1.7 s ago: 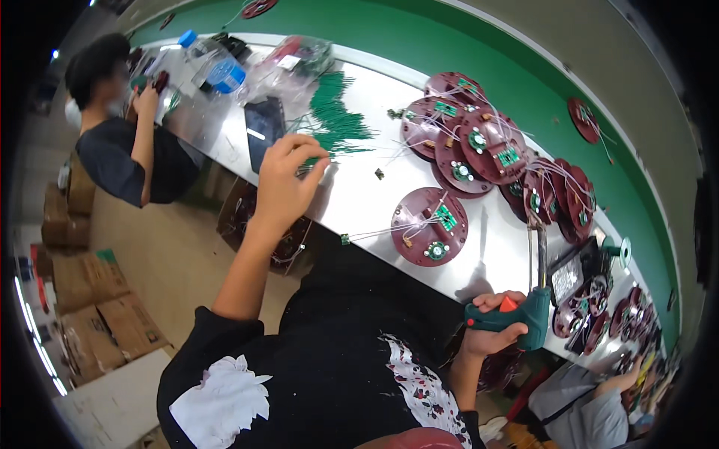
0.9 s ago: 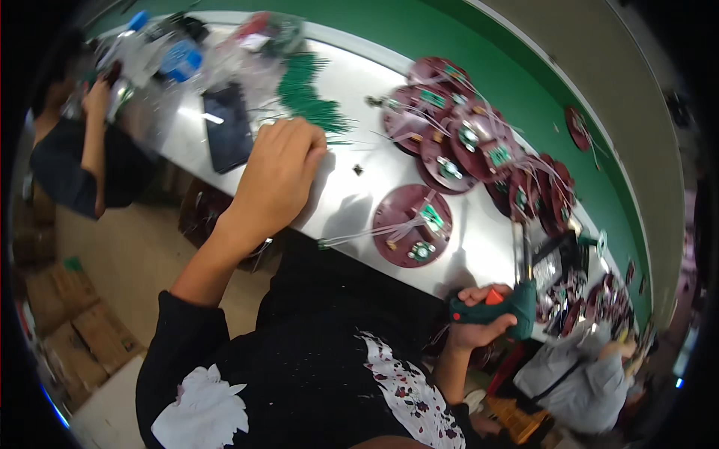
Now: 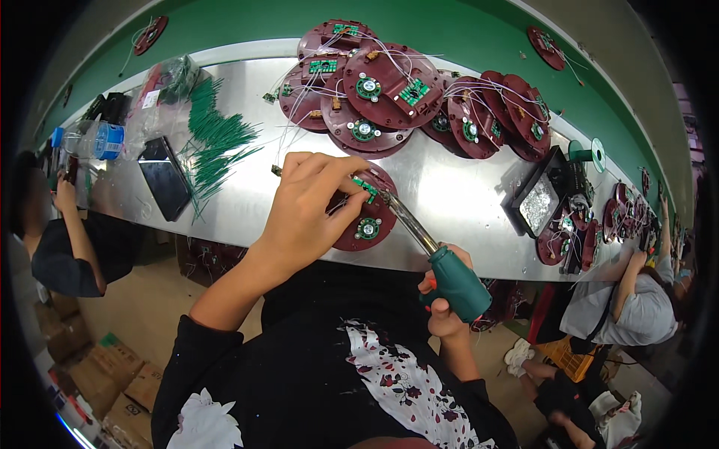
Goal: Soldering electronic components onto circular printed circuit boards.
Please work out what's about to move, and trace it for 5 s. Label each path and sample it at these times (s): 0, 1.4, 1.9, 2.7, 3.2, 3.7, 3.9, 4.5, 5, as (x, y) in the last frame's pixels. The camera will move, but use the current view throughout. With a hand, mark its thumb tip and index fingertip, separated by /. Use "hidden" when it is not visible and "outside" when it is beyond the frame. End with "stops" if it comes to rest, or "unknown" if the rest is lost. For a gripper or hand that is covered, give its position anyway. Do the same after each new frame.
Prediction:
green soldering gun: (455, 281) (464, 279) (448, 276) (463, 278) (465, 270) (480, 274) (484, 281) (463, 276) (459, 275)
left hand: (359, 194)/(365, 169) (359, 195)/(370, 164) (359, 196)/(370, 165) (357, 197)/(372, 165) (354, 193)/(366, 168) (365, 197)/(363, 188) (371, 196)/(366, 189) (372, 201)/(362, 196) (372, 201)/(365, 195)
right hand: (437, 301)/(427, 276) (443, 298)/(429, 279) (425, 302)/(433, 251) (442, 299)/(432, 262) (443, 288)/(436, 249) (471, 299)/(447, 256) (466, 300)/(447, 265) (443, 305)/(443, 249) (431, 305)/(434, 265)

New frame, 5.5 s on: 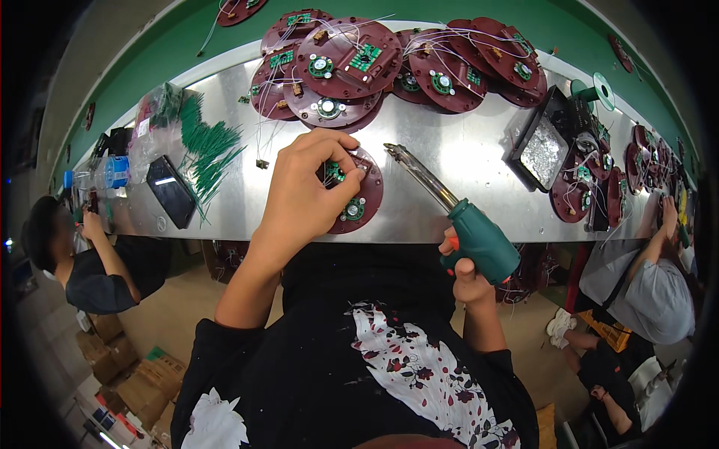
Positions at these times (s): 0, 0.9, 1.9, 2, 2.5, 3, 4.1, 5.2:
green soldering gun: (480, 237) (505, 242) (533, 254) (542, 261) (541, 251) (517, 228) (512, 252) (490, 255)
maroon disc with circuit board: (345, 191) (335, 215) (562, 11) stops
maroon disc with circuit board: (242, 8) (242, 8) outside outside (390, 191) (384, 189) stops
left hand: (355, 175)/(346, 171) (341, 249)/(357, 157) outside outside (408, 228)/(401, 161) (221, 164)/(217, 162) (342, 179)/(326, 158) (384, 183)/(389, 156)
right hand: (455, 265)/(449, 226) (497, 275)/(464, 232) (526, 281)/(496, 239) (529, 284)/(503, 238) (529, 280)/(507, 227) (512, 263)/(482, 215) (499, 281)/(473, 234) (463, 283)/(459, 252)

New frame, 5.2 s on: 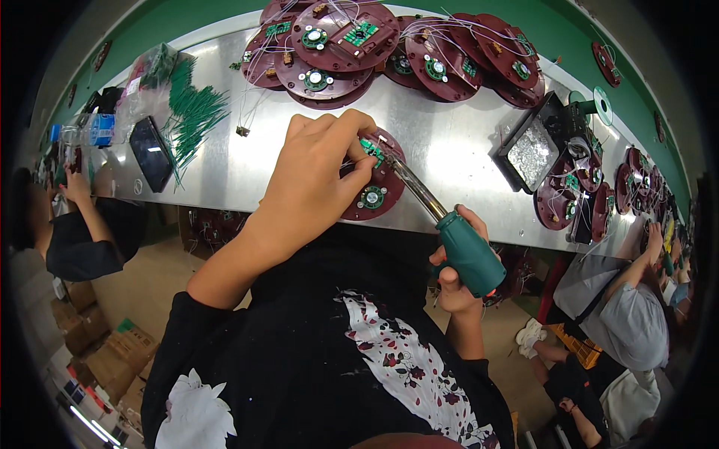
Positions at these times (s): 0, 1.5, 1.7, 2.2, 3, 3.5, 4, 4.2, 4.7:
green soldering gun: (466, 250) (492, 253) (482, 252) (473, 253) (505, 249) (504, 250) (513, 248) stops
maroon disc with circuit board: (364, 175) (366, 178) (367, 177) (370, 177) (367, 175) (346, 203) outside stops
maroon disc with circuit board: (344, 34) (344, 34) (344, 34) (344, 34) (344, 34) (344, 34) (344, 34) (348, 37) (372, 200)
left hand: (364, 162)/(372, 134) (383, 163)/(375, 157) (377, 164)/(369, 157) (378, 165)/(372, 158) (379, 166)/(368, 156) (346, 240)/(368, 180) outside (348, 73)/outside (371, 257)/(400, 170)
right hand: (435, 275)/(435, 244) (478, 280)/(462, 230) (465, 272)/(447, 241) (443, 276)/(446, 236) (495, 278)/(469, 226) (493, 279)/(471, 226) (506, 276)/(482, 227) (509, 273)/(483, 225) (516, 275)/(487, 227)

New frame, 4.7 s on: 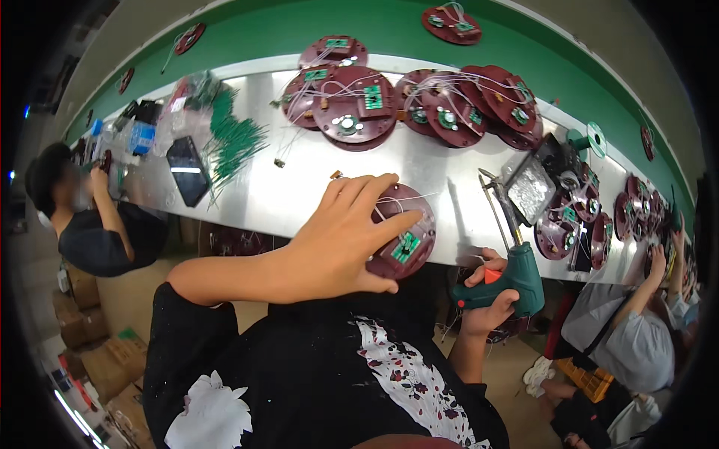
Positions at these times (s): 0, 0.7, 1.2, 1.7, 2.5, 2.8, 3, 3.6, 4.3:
green soldering gun: (520, 276) (513, 267) (509, 259) (510, 264) (514, 262) (514, 262) (513, 264) (478, 266) (461, 266)
maroon disc with circuit board: (394, 231) (371, 194) stops
left hand: (389, 282)/(419, 206) (339, 215)/(329, 190) (248, 165)/(243, 163) (253, 160)/(248, 159) (252, 159)/(250, 154) (256, 148)/(250, 145) (253, 147)/(247, 141) (358, 177)/(348, 167) (378, 175)/(374, 164)
right hand: (518, 300)/(493, 260) (511, 290)/(486, 254) (505, 282)/(481, 245) (505, 283)/(481, 250) (508, 281)/(484, 250) (509, 281)/(484, 249) (506, 282)/(483, 251) (458, 289)/(451, 253) (433, 277)/(432, 264)

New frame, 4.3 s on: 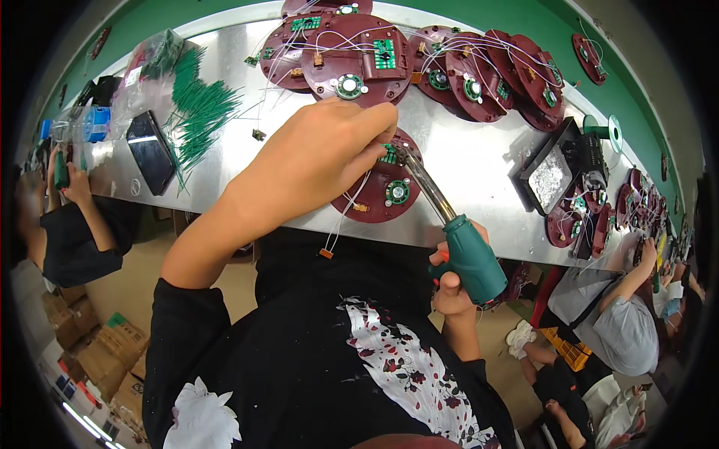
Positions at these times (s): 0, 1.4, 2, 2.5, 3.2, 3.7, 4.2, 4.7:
green soldering gun: (472, 255) (493, 255) (503, 255) (499, 253) (480, 245) (485, 246) (479, 245) (478, 247)
left hand: (381, 149)/(377, 136) (371, 151)/(379, 132) (381, 149)/(383, 140) (387, 160)/(377, 155) (384, 167)/(372, 160) stops
right hand: (445, 271)/(438, 247) (471, 282)/(455, 237) (493, 285)/(464, 232) (479, 279)/(467, 233) (456, 266)/(449, 246) (460, 270)/(453, 243) (452, 265)/(448, 243) (442, 269)/(448, 246)

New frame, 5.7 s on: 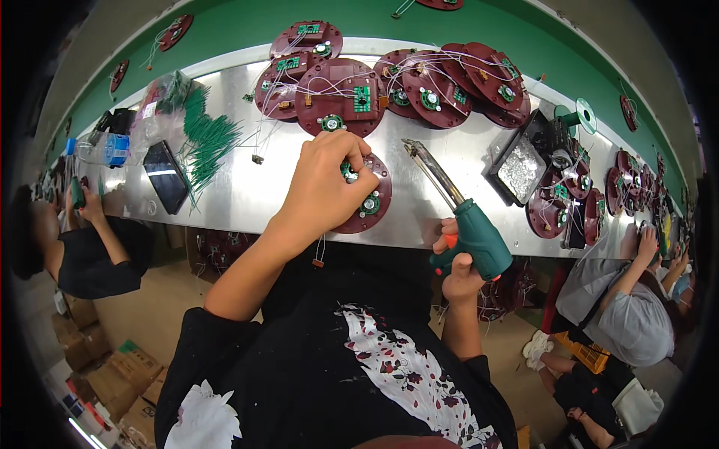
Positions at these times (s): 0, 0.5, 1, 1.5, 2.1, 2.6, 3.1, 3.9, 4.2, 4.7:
green soldering gun: (479, 235) (485, 241) (502, 254) (497, 252) (516, 259) (515, 256) (481, 235) (495, 263) (484, 254) (468, 260)
maroon disc with circuit board: (352, 191) (352, 198) (303, 64) outside stops
maroon disc with circuit board: (440, 3) (440, 3) (440, 3) (452, 11) (443, 24) (387, 197) (375, 192) stops
left hand: (364, 173)/(353, 168) (366, 230)/(363, 184) (352, 82)/(347, 32) (466, 28)/outside (458, 63)/outside (380, 240)/(377, 170) (244, 149)/(239, 144) (213, 162)/(208, 158) (344, 174)/(333, 156) (374, 179)/(373, 162)
right hand: (463, 263)/(450, 222) (475, 268)/(452, 224) (486, 276)/(468, 233) (485, 268)/(472, 233) (509, 278)/(481, 237) (509, 276)/(485, 231) (476, 262)/(449, 222) (482, 288)/(468, 232) (464, 281)/(457, 231) (445, 279)/(450, 237)

